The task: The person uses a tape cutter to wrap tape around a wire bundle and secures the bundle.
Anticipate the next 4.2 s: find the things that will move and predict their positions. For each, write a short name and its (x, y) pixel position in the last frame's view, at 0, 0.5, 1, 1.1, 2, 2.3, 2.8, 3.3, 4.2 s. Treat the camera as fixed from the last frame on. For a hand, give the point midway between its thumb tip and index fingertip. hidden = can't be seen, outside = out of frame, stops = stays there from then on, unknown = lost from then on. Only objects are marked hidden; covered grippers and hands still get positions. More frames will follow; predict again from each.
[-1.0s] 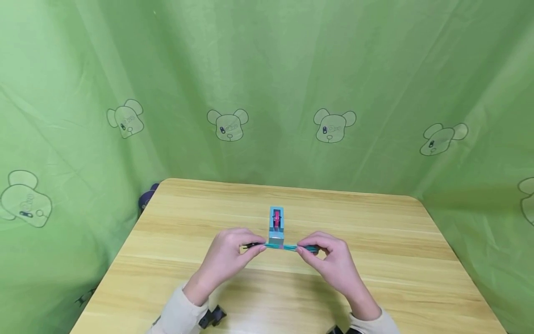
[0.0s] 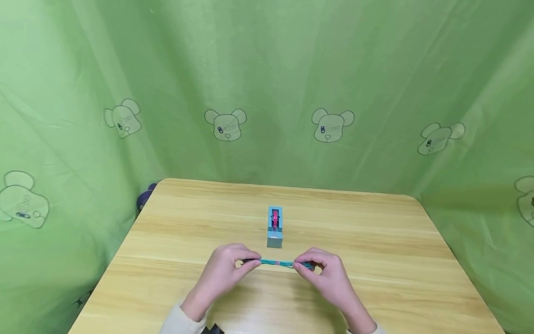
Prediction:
teal wire bundle: (277, 263) (274, 272) (272, 281) (272, 282) (271, 292) stops
left hand: (275, 259) (272, 268) (269, 277) (269, 278) (267, 289) stops
right hand: (306, 264) (303, 271) (301, 279) (301, 280) (298, 290) stops

